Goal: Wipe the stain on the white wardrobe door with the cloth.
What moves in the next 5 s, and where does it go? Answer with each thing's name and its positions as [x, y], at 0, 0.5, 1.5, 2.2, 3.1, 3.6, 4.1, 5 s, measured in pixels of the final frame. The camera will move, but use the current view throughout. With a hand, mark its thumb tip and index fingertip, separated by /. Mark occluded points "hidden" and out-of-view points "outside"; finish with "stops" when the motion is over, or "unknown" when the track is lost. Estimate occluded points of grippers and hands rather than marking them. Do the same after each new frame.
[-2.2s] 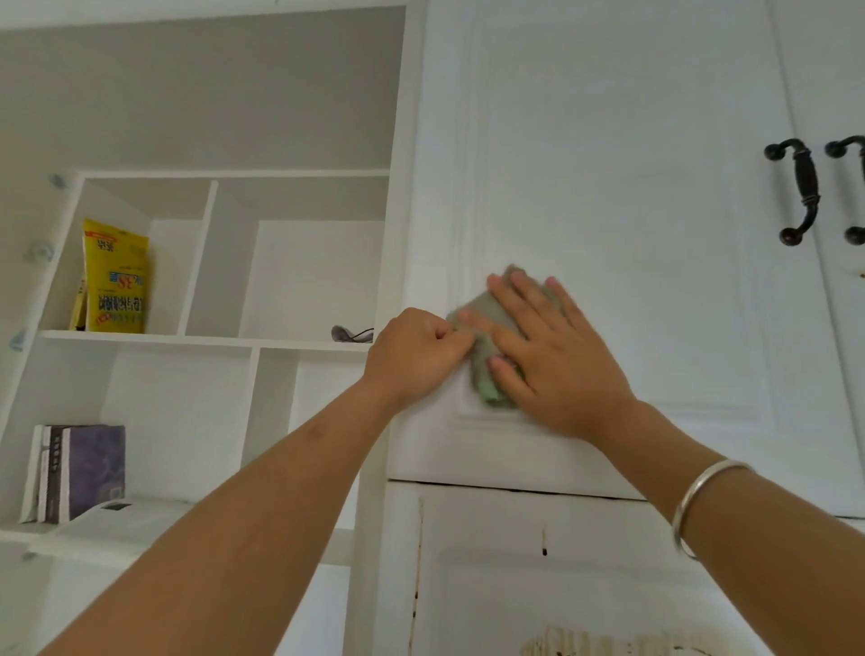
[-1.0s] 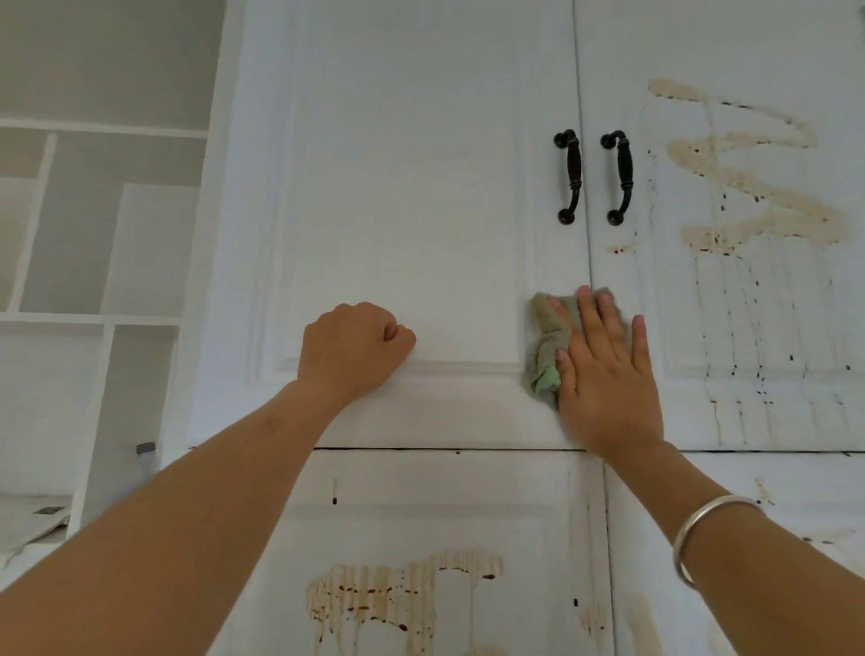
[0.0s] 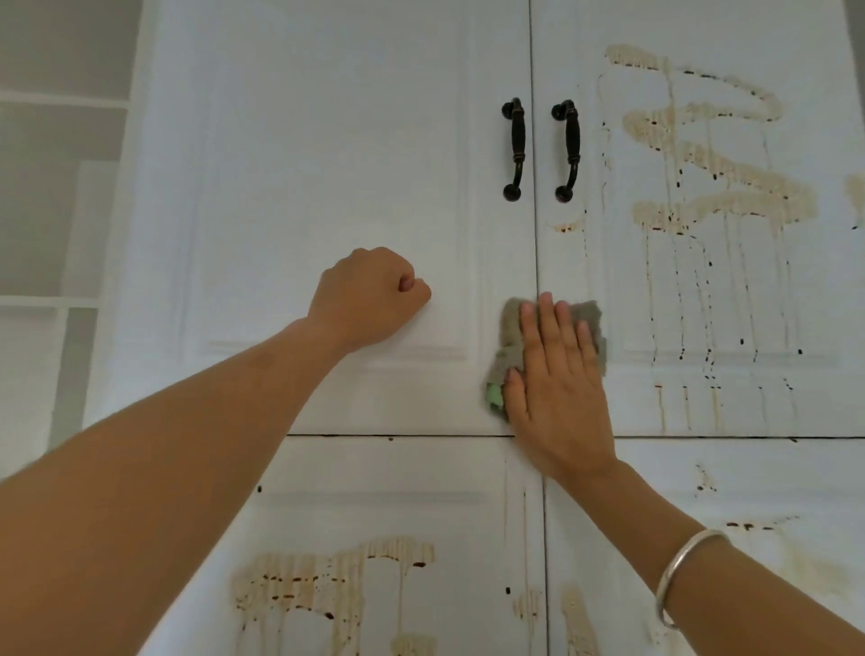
green and gray cleaning cloth: [543, 354] [336, 356] [467, 365] [726, 355] [664, 345] [792, 357] [674, 349] [789, 352]
left hand: [412, 278]/[385, 293] [310, 267]/[288, 297] [311, 279]/[281, 305] [584, 297]/[561, 321] [585, 300]/[566, 323] [574, 308]/[566, 326] [583, 306]/[563, 326] [578, 311]/[568, 330]
right hand: [512, 364]/[529, 305] [272, 380]/[296, 320] [424, 374]/[449, 319] [695, 369]/[712, 314] [631, 363]/[619, 300] [764, 358]/[792, 306] [648, 365]/[639, 303] [753, 364]/[757, 299]

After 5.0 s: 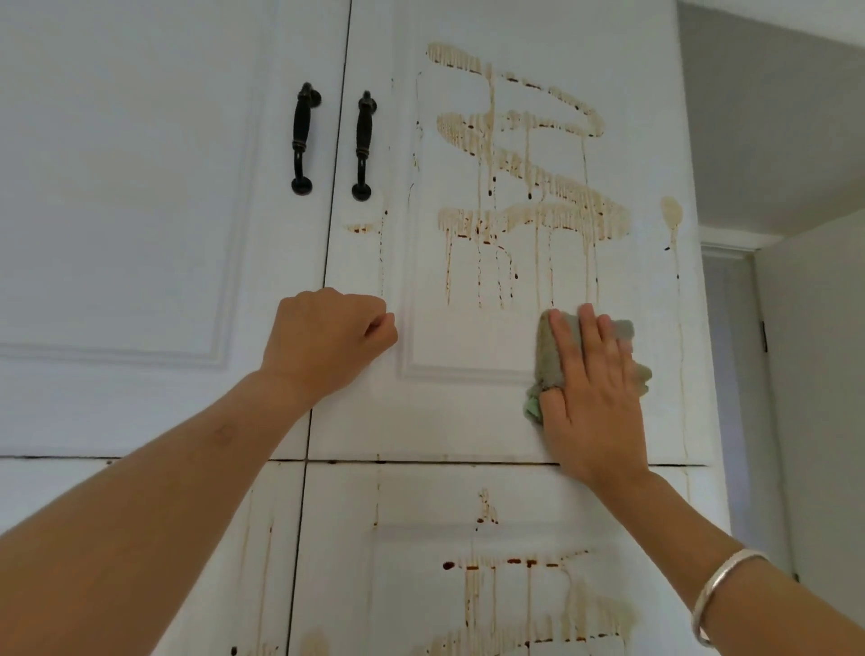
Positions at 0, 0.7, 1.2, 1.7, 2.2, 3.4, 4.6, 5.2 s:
green and gray cleaning cloth: [585, 365] [425, 263] [387, 225] [393, 264] [389, 255] [378, 267] [534, 196] [474, 217]
left hand: [373, 315]/[346, 335] [324, 260]/[291, 289] [326, 259]/[285, 288] [323, 259]/[287, 288] [324, 269]/[288, 292] [312, 254]/[284, 276] [389, 204]/[372, 227] [391, 200]/[368, 222]
right hand: [554, 378]/[561, 309] [393, 283]/[374, 215] [341, 243]/[364, 181] [351, 278]/[369, 225] [350, 275]/[358, 212] [356, 298]/[333, 243] [514, 202]/[522, 152] [459, 227]/[453, 172]

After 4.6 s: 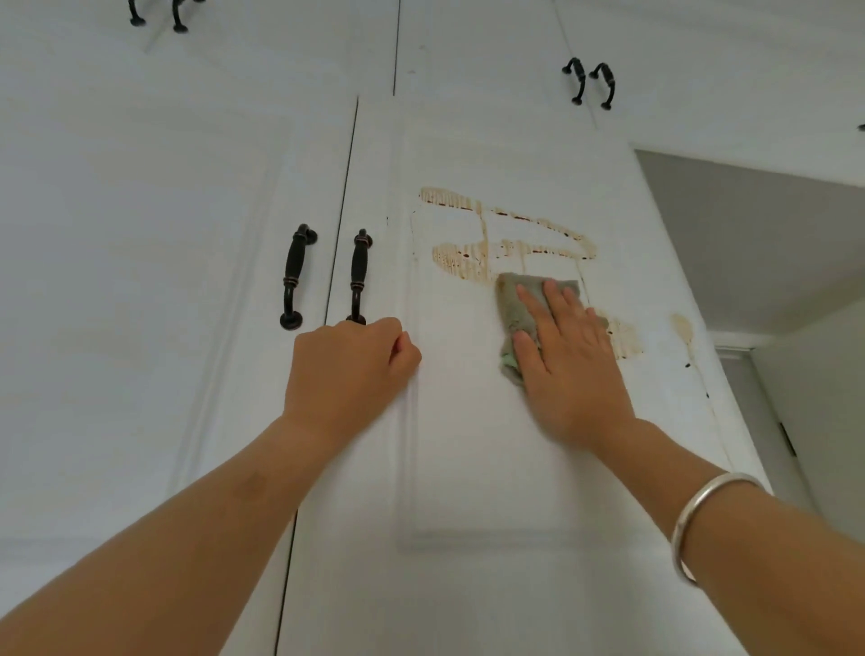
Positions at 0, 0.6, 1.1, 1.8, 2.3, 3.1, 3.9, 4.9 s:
green and gray cleaning cloth: [543, 325] [483, 350] [616, 327] [549, 333] [524, 221] [466, 200] [573, 222] [569, 262]
left hand: [389, 341]/[371, 367] [392, 337]/[366, 363] [393, 336]/[369, 360] [450, 315]/[420, 336] [458, 311]/[428, 327] [457, 313]/[424, 327] [456, 310]/[429, 328] [448, 311]/[421, 333]
right hand: [523, 333]/[525, 283] [467, 363]/[456, 306] [595, 327]/[619, 289] [546, 338]/[526, 287] [509, 218]/[515, 185] [450, 198]/[450, 163] [554, 219]/[571, 196] [553, 264]/[559, 228]

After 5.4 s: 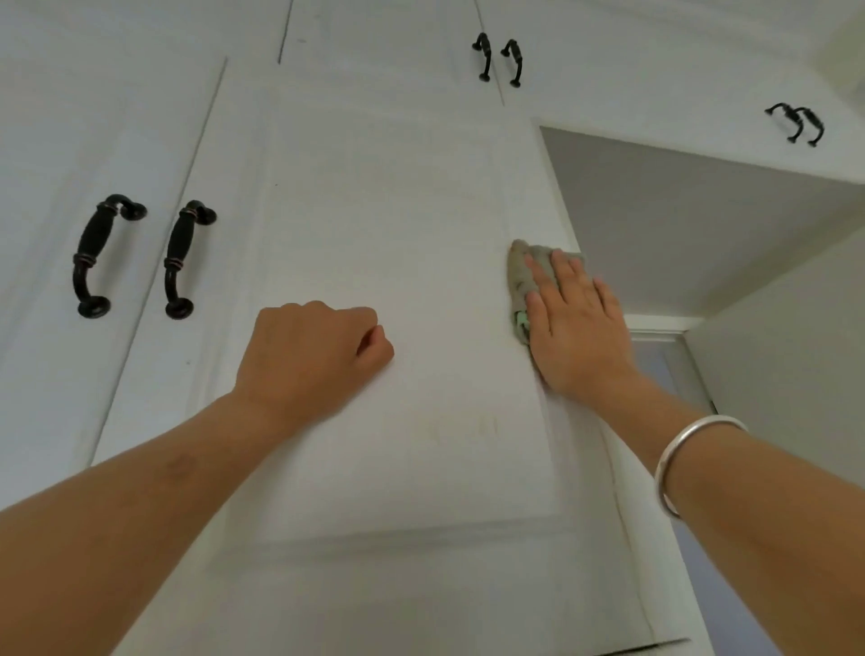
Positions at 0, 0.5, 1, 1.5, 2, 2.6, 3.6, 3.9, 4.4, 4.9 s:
green and gray cleaning cloth: [543, 288] [570, 378] [402, 421] [554, 408] [613, 512] outside outside outside hidden outside
left hand: [363, 328]/[331, 351] [368, 329]/[336, 355] [365, 315]/[330, 343] [311, 366]/[281, 387] [310, 392]/[278, 421] [401, 593]/[380, 649] outside outside outside outside
right hand: [533, 292]/[534, 249] [561, 395]/[552, 332] [385, 449]/[364, 384] [545, 424]/[539, 360] [601, 528]/[600, 458] outside/[541, 637] outside outside outside outside

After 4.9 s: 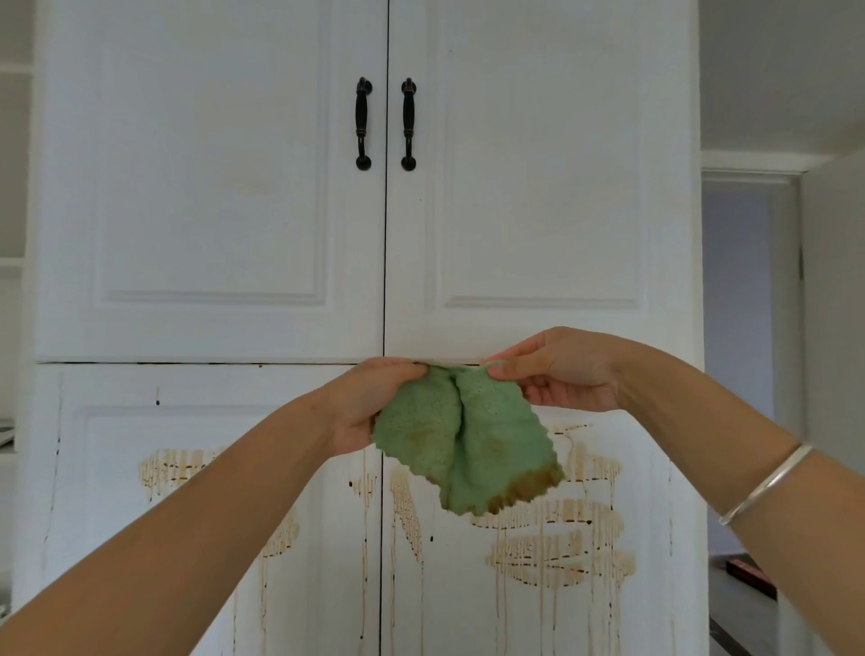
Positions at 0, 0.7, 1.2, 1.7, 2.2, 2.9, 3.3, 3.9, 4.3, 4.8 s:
green and gray cleaning cloth: [464, 437] [483, 388] [480, 421] [489, 426] [474, 420] [541, 303] [502, 251] [444, 193] [461, 184] [538, 95]
left hand: [427, 368]/[448, 380] [387, 422]/[393, 445] [460, 393]/[466, 395] [483, 345]/[494, 347] [454, 338]/[471, 363] [442, 304]/[439, 316] [418, 256]/[421, 279] [407, 254]/[411, 278] [427, 205]/[427, 228] [434, 165]/[430, 187]
right hand: [489, 376]/[478, 377] [513, 259]/[502, 263] [482, 284]/[472, 279] [485, 336]/[493, 336] [471, 374]/[477, 382] [561, 274]/[548, 287] [491, 284]/[482, 257] [425, 229]/[411, 198] [445, 208]/[438, 176] [514, 104]/[541, 63]

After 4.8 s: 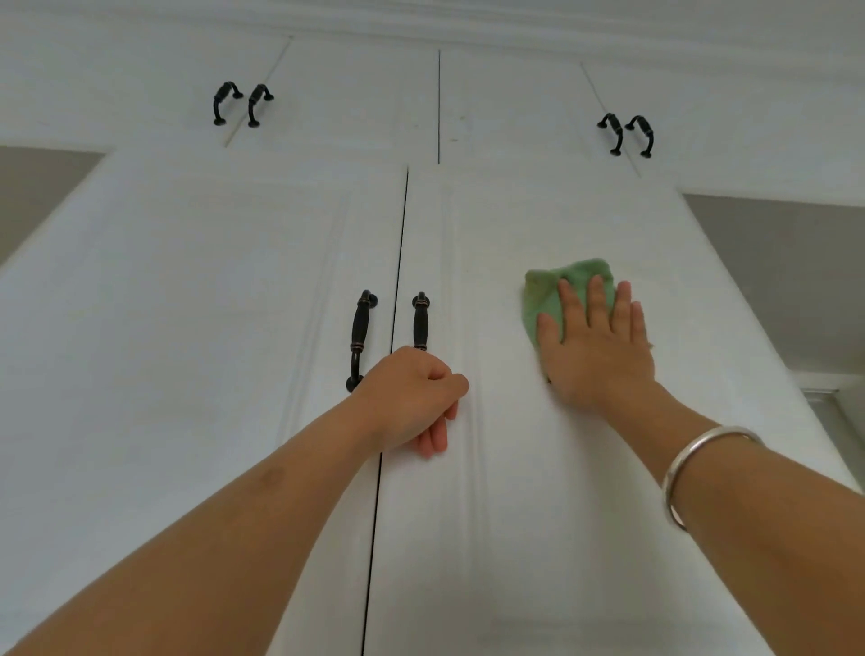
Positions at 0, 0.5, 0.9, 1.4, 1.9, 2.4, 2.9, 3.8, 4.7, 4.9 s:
green and gray cleaning cloth: [573, 308] [485, 271] [641, 286] [534, 392] [677, 413] [630, 351] [487, 396] outside outside outside
left hand: [452, 386]/[448, 415] [454, 385]/[451, 416] [454, 383]/[452, 415] [448, 380]/[444, 414] [424, 400]/[402, 429] [422, 453]/[399, 485] [393, 458]/[381, 495] [353, 599]/[321, 655] [105, 641]/outside outside
right hand: [546, 317]/[569, 278] [469, 275]/[465, 241] [608, 281]/[623, 254] [520, 421]/[489, 370] [641, 418]/[646, 367] [603, 355]/[608, 315] [453, 426]/[448, 370] outside outside outside

